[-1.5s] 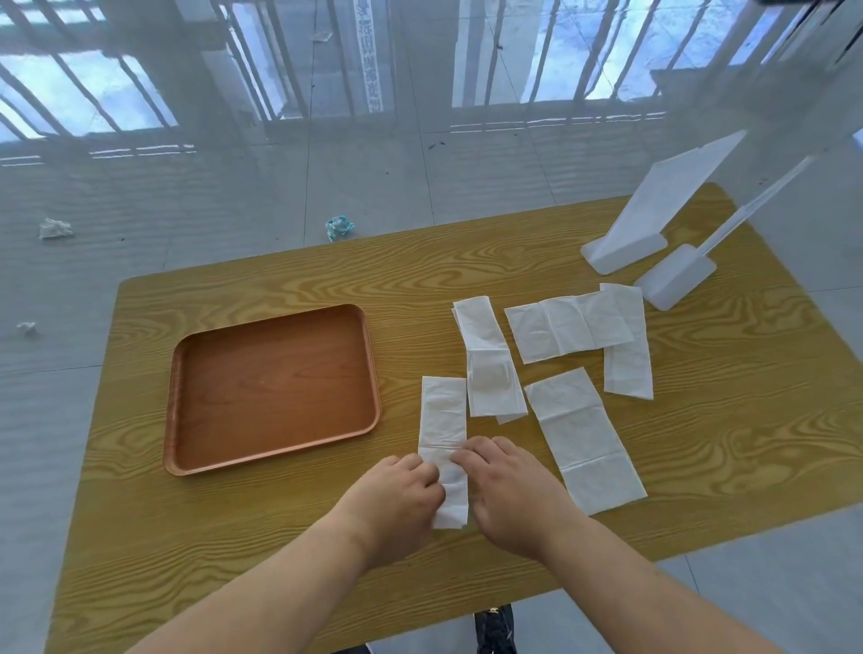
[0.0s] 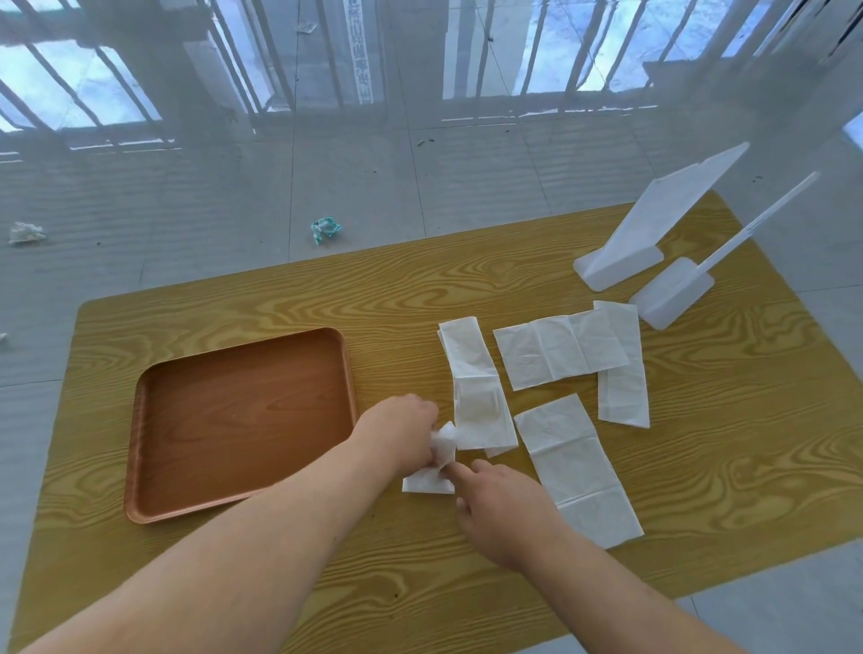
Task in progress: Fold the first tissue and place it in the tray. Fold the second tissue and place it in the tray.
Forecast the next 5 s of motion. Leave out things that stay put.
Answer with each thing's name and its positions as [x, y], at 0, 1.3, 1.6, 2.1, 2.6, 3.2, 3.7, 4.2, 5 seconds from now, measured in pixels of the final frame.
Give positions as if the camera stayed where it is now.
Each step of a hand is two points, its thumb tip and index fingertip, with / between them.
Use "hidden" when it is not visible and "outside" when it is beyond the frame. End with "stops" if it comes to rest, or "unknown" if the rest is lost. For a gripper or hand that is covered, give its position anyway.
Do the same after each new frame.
white paper tissue: [436, 461] [276, 404] [258, 408] stops
white paper tissue: [476, 384] [476, 384] [477, 389] [431, 422] [454, 425] [444, 449] [453, 465] [441, 440] [456, 430]
left hand: [435, 448]/[427, 428] [297, 463]/[279, 399] [400, 466]/[400, 403] [437, 433]/[419, 403] [448, 415]/[439, 412] [434, 447]/[415, 427] [433, 425]/[434, 421] [415, 406]/[415, 397] [405, 384]/[405, 390]
right hand: [459, 491]/[441, 461] [362, 431]/[381, 378] [427, 445]/[436, 391] [452, 468]/[428, 436] [458, 426]/[464, 375] [460, 460]/[469, 434] [476, 479]/[460, 468] [468, 469]/[456, 456] [475, 431]/[468, 435]

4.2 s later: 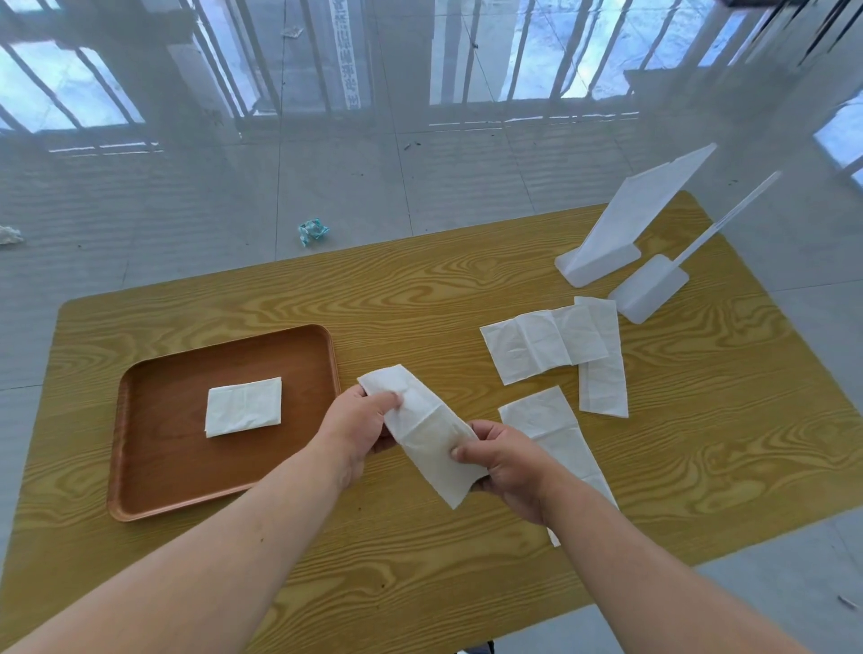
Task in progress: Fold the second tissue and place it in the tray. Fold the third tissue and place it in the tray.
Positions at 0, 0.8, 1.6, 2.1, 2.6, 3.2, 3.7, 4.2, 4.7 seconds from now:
white paper tissue: [426, 432] [440, 422] [433, 403] [445, 448] [444, 411] [445, 372] [309, 407] [251, 398] [251, 398]
white paper tissue: [565, 449] [565, 449] [565, 449] [565, 449] [565, 449] [565, 449] [565, 449] [565, 449] [544, 438]
left hand: [400, 398]/[401, 391] [390, 377]/[390, 383] [431, 403]/[433, 408] [440, 424]/[414, 445] [430, 400]/[421, 413] [430, 367]/[425, 373] [272, 396]/[266, 414] [248, 404]/[212, 352] [439, 474]/[439, 427]
right hand: [452, 458]/[440, 446] [459, 422]/[452, 425] [448, 409]/[441, 408] [440, 412]/[431, 419] [462, 401]/[445, 397] [465, 359]/[445, 372] [330, 409]/[321, 411] [285, 388]/[327, 357] [519, 450]/[560, 424]

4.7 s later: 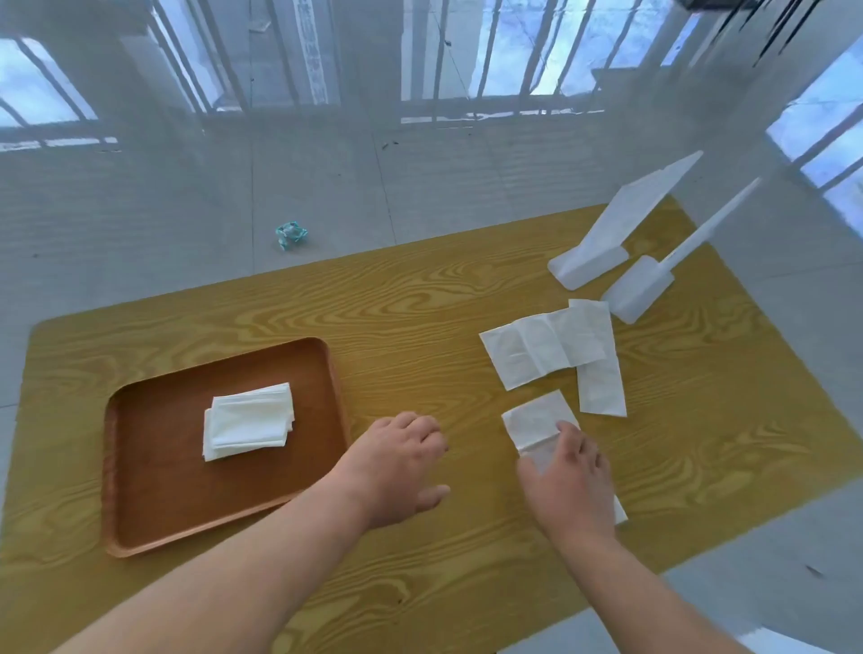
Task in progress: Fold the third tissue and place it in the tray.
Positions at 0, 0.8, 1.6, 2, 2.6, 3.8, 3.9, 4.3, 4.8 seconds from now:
white paper tissue: [550, 442] [457, 434] [452, 435] [449, 435] [441, 438] [411, 421] [383, 410] [274, 425] [245, 422]
left hand: [451, 485]/[447, 437] [440, 473]/[430, 445] [441, 464]/[420, 479] [451, 492]/[439, 464] [431, 447]/[417, 466] [416, 450]/[387, 404] [372, 403]/[333, 386] [236, 417]/[226, 435] [308, 448]/[300, 393]
right hand: [527, 456]/[564, 427] [473, 465]/[471, 455] [477, 458]/[476, 451] [473, 483]/[473, 466] [476, 443]/[477, 443] [427, 418]/[415, 412] [399, 411]/[386, 402] [289, 420]/[297, 432] [397, 380]/[423, 343]

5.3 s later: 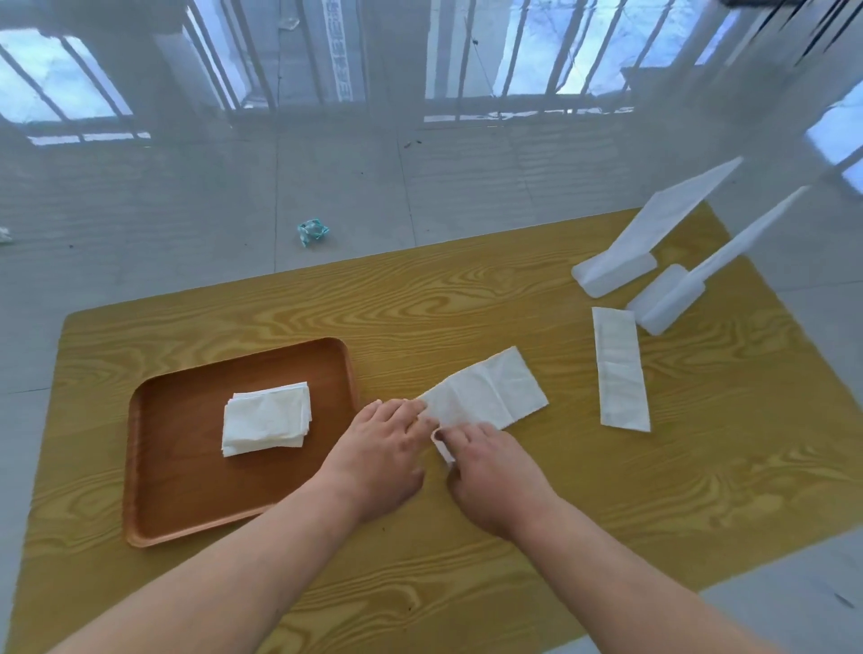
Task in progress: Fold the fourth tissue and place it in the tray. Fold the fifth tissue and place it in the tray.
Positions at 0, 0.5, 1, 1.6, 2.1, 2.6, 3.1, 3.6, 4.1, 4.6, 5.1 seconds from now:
white paper tissue: [480, 399] [458, 423] [459, 423] [459, 434] [460, 432] [455, 423] [452, 420] [399, 411] [267, 418] stops
white paper tissue: [620, 369] [620, 369] [620, 369] [620, 369] [620, 369] [620, 369] [620, 369] [620, 369] [620, 369] [620, 369] [594, 387]
left hand: [427, 467]/[435, 415] [447, 475]/[444, 466] [442, 446]/[434, 422] [451, 485]/[443, 447] [458, 492]/[444, 454] [437, 429]/[418, 395] [437, 433]/[428, 437] [398, 417]/[356, 378] [235, 407]/[227, 424] [369, 459]/[366, 403] [464, 488]/[467, 435]
right hand: [454, 463]/[440, 433] [474, 490]/[463, 460] [485, 437]/[483, 429] [473, 462]/[476, 470] [481, 467]/[476, 467] [494, 426]/[502, 394] [482, 445]/[480, 458] [411, 409]/[399, 402] [284, 420]/[286, 420] [466, 398]/[491, 368] [510, 444]/[534, 402]

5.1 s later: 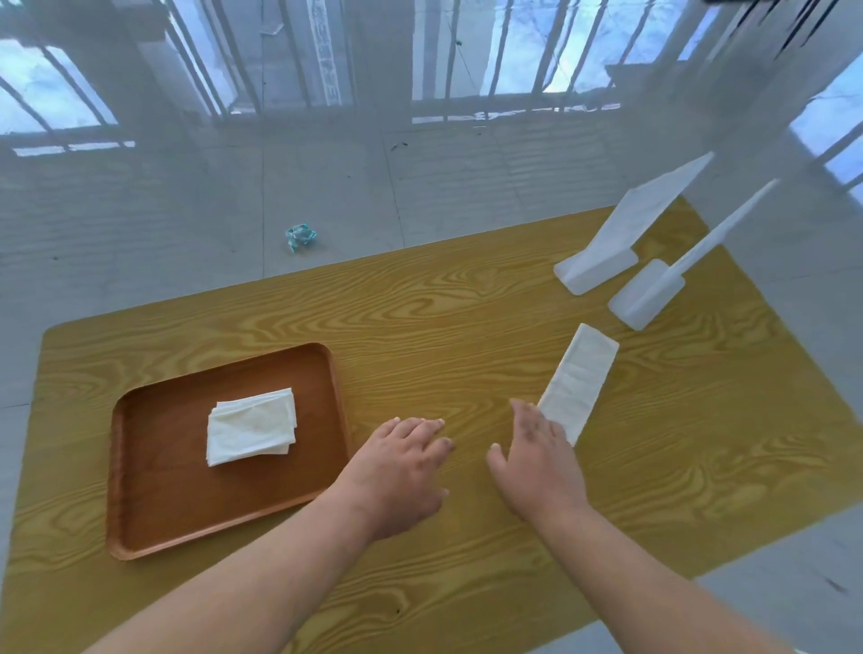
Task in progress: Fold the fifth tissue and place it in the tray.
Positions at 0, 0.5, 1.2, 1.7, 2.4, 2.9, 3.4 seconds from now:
white paper tissue: [577, 383] [507, 404] [450, 439] [466, 428] [453, 408] [326, 419] [250, 426]
left hand: [449, 488]/[452, 435] [443, 500]/[450, 448] [438, 503]/[429, 495] [445, 467]/[437, 436] [475, 446]/[464, 446] [313, 429]/[318, 420] [215, 420]/[190, 448]
right hand: [494, 442]/[518, 400] [475, 487]/[463, 437] [454, 533]/[449, 477] [492, 434]/[515, 410] [457, 415]/[439, 436] [343, 427]/[318, 416] [268, 424]/[281, 437]

